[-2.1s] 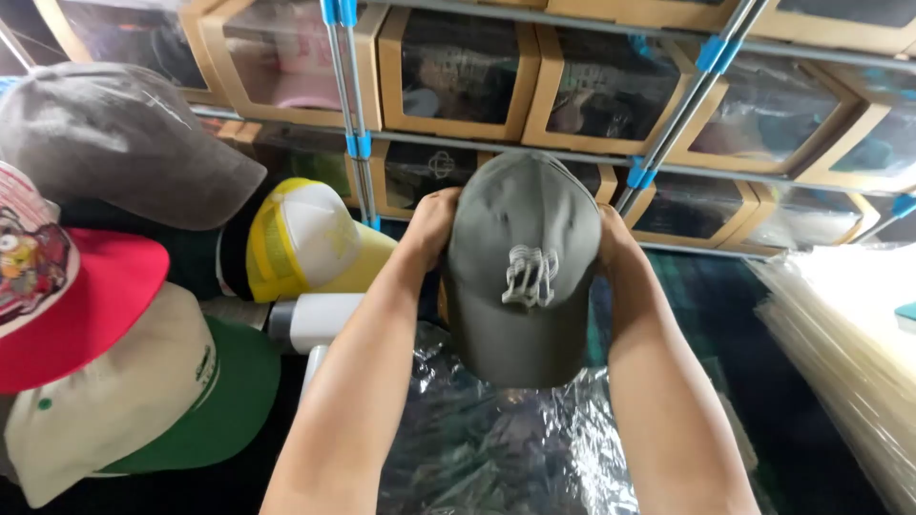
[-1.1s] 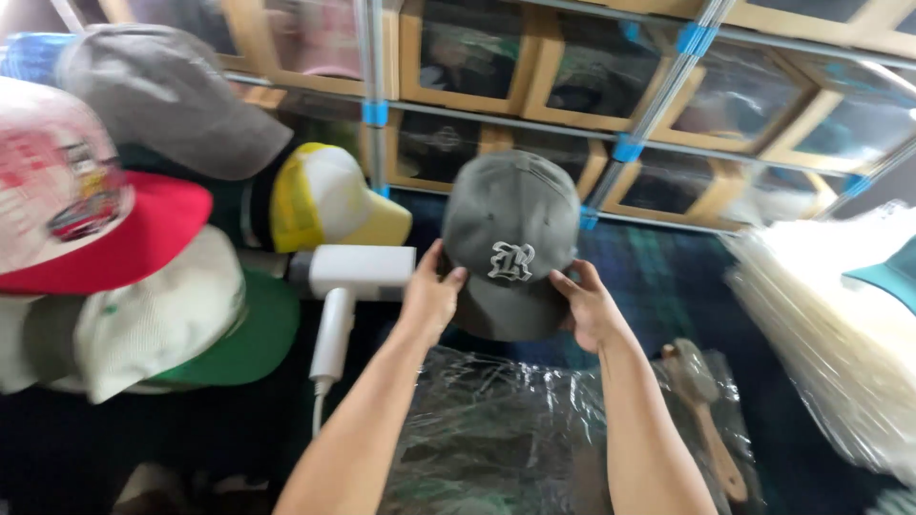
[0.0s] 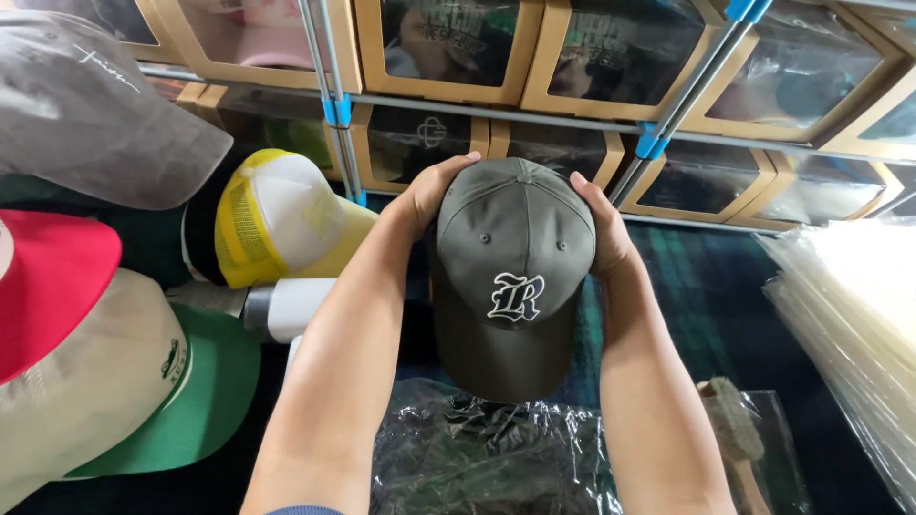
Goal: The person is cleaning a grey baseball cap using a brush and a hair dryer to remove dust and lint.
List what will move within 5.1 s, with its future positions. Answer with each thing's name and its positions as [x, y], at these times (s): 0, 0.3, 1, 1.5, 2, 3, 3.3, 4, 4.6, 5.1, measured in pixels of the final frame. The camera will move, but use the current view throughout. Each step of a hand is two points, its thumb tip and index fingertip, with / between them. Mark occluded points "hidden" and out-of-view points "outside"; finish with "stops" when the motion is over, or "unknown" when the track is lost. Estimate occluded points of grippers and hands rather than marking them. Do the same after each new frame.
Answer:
clear plastic bag: [530, 461] [530, 461] [522, 468] [521, 464] [500, 465] [473, 485] [486, 488] [485, 492] [472, 480] [453, 451]
left hand: [491, 155]/[494, 163] [422, 129]/[427, 156] [434, 450]/[402, 398] outside/[425, 497] outside [668, 365]/[692, 351] [674, 364]/[695, 369] [672, 363]/[690, 377] [696, 368]/[705, 366] [722, 477]/[697, 409]
right hand: [573, 165]/[539, 199] [582, 174]/[557, 205] [557, 476]/[583, 413] outside/[571, 488] outside outside outside outside outside outside/[712, 513]

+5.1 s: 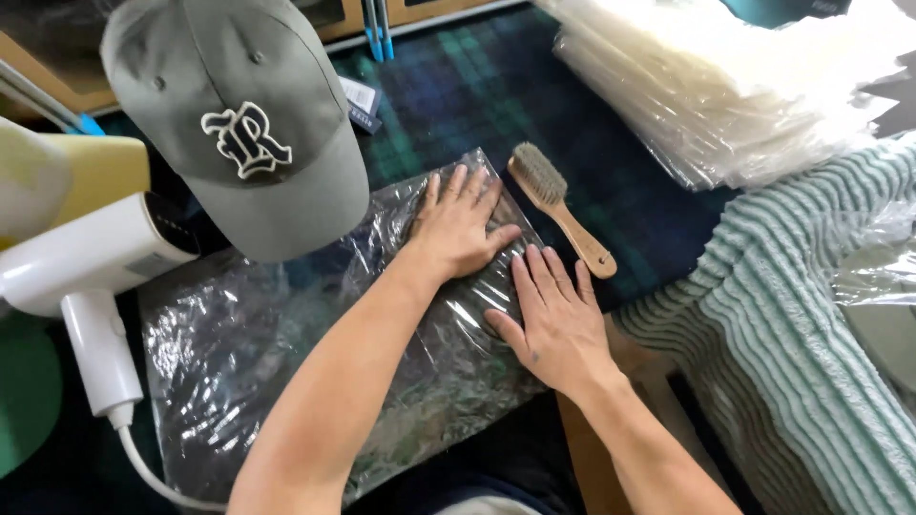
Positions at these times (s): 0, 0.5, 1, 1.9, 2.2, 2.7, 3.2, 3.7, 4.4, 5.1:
clear plastic bag: [358, 336] [373, 364] [372, 379] [455, 406] [460, 342] [452, 342] [448, 308] [453, 303] [457, 293] [474, 347]
left hand: [521, 228]/[498, 184] [410, 304]/[387, 252] [294, 360]/[298, 303] [308, 466]/[323, 465] [317, 371]/[328, 395] [343, 365]/[282, 329] [452, 290]/[434, 254] [456, 290]/[449, 251] [451, 279]/[435, 238] [418, 440]/[381, 513]
right hand: [487, 314]/[516, 259] [477, 315]/[475, 260] [440, 457]/[423, 440] [610, 397]/[586, 352] [618, 374]/[615, 376] [508, 364]/[523, 308] [452, 304]/[468, 244] [455, 298]/[480, 247] [451, 275]/[473, 226] [591, 389]/[597, 349]

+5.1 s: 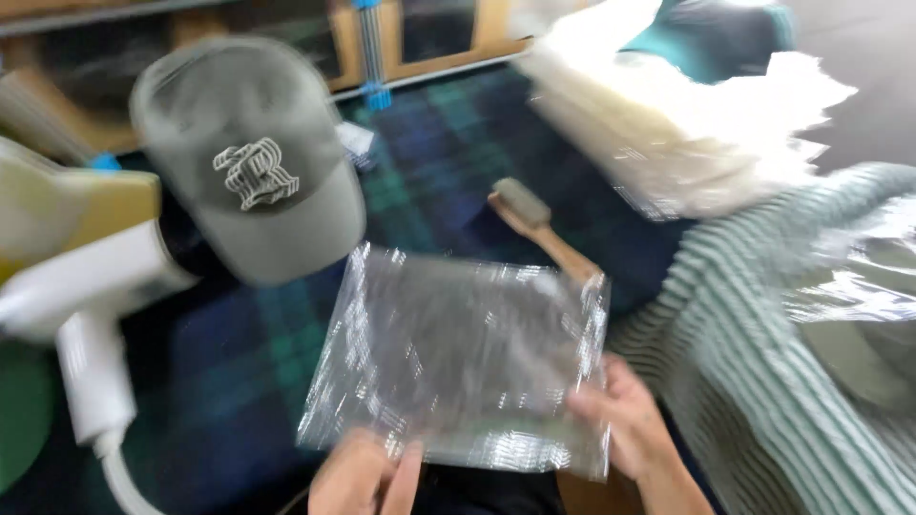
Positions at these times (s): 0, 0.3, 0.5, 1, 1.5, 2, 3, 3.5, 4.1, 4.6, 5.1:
grey baseball cap with R logo: [249, 157] [249, 157] [249, 157] [249, 157] [249, 157] [249, 157] [249, 157] [249, 157] [249, 157] [274, 171] [276, 181]
clear plastic bag: [465, 358] [526, 343] [592, 155] outside outside [662, 16] [663, 104] [659, 91] hidden hidden hidden
teal cap with eagle logo: [713, 40] [713, 40] [713, 40] [716, 12] outside outside [711, 87] stops
left hand: [413, 438]/[377, 508] [460, 448]/[494, 392] [557, 194]/[576, 164] outside outside outside [687, 36]/[647, 37] [685, 16]/[657, 1] [196, 48]/[202, 39] [148, 167]/[147, 177] [107, 209]/[128, 205]
right hand: [576, 399]/[581, 364] [657, 430]/[661, 417] [779, 307]/[807, 275] outside outside outside [725, 87]/[759, 99] [747, 63]/[801, 67] [548, 99]/[563, 68] [296, 120]/[318, 115] [297, 140]/[319, 124]

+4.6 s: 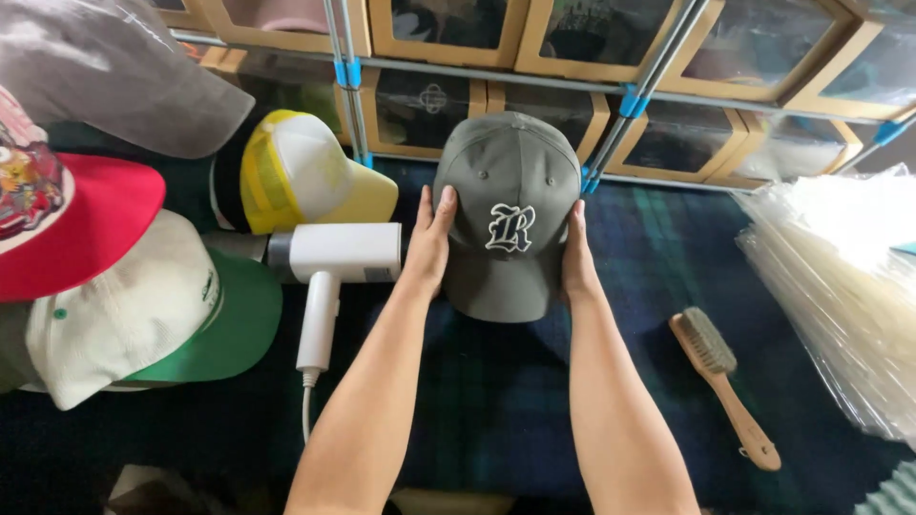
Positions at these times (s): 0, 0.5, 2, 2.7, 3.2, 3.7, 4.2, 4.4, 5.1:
grey baseball cap with R logo: [508, 215] [532, 237] [508, 341] [510, 336] [507, 344] [507, 347] [506, 364] stops
wooden-handled brush: [723, 383] [723, 383] [723, 383] [530, 306] [620, 301] [552, 265] [549, 226] [587, 239] [616, 356]
left hand: [460, 189]/[434, 187] [452, 219]/[430, 208] [415, 262]/[424, 245] [437, 382]/[420, 340] [433, 386]/[423, 349] [432, 388]/[423, 350] [535, 296]/[513, 246] [524, 308]/[508, 266] [481, 293]/[490, 255]
right hand: [577, 196]/[578, 191] [612, 228]/[603, 210] [671, 326]/[684, 308] [568, 381]/[560, 353] [654, 367]/[651, 322] [598, 333]/[589, 285] [606, 289]/[592, 251] [617, 271]/[602, 256] [615, 411]/[621, 369]

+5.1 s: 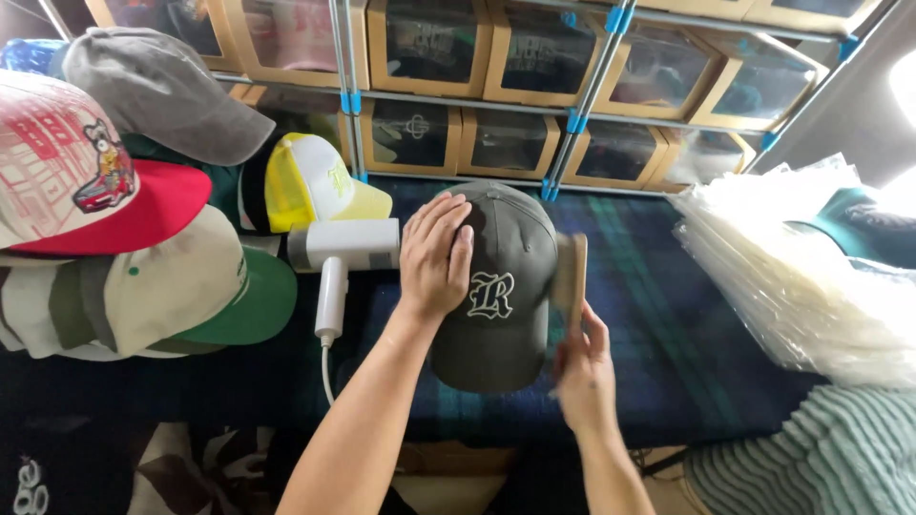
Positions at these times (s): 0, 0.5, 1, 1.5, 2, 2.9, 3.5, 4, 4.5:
wooden-handled brush: [572, 300] [548, 198] [572, 295] [553, 257] [532, 173] [529, 192] [540, 182] [534, 188] [570, 247]
left hand: [466, 231]/[471, 207] [467, 232]/[467, 214] [464, 229]/[467, 216] [465, 230]/[467, 216] [469, 230]/[467, 216] [471, 230]/[472, 211] [476, 227]/[472, 213] [497, 203]/[483, 184] [497, 185]/[479, 184]
right hand: [574, 331]/[576, 304] [559, 236]/[555, 225] [585, 315]/[577, 296] [579, 301]/[575, 274] [563, 192]/[553, 185] [553, 204]/[543, 204] [567, 196]/[557, 197] [567, 204]/[560, 194] [580, 263]/[571, 257]

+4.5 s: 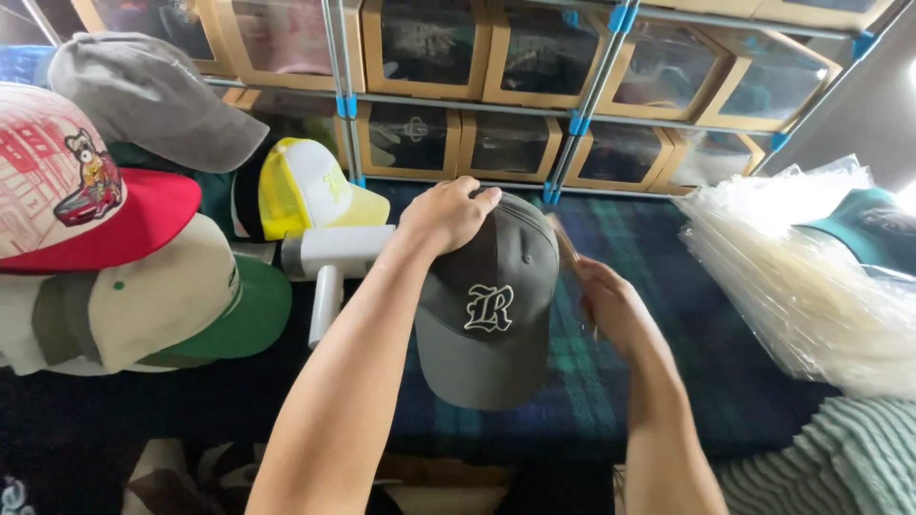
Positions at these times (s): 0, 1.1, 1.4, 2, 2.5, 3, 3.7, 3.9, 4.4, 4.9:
grey baseball cap with R logo: [485, 296] [481, 294] [483, 289] [484, 290] [485, 290] [483, 289] [482, 290] [486, 294] [481, 293] [484, 276]
wooden-handled brush: [567, 250] [553, 266] [569, 229] [565, 232] [573, 235] [575, 245] [566, 250] [571, 234] [567, 208] [559, 195]
left hand: [488, 187]/[470, 185] [479, 186]/[472, 179] [462, 196]/[466, 191] [458, 189]/[463, 194] [455, 193]/[461, 197] [453, 195]/[458, 199] [455, 192]/[458, 199] [455, 193]/[458, 202] [459, 188]/[457, 188] [464, 183]/[457, 176]
right hand: [577, 267]/[568, 260] [569, 313]/[576, 275] [590, 257]/[583, 238] [582, 268]/[579, 237] [585, 266]/[579, 247] [592, 282]/[584, 257] [588, 288]/[582, 259] [585, 266]/[580, 246] [587, 240]/[581, 228] [590, 220]/[577, 203]

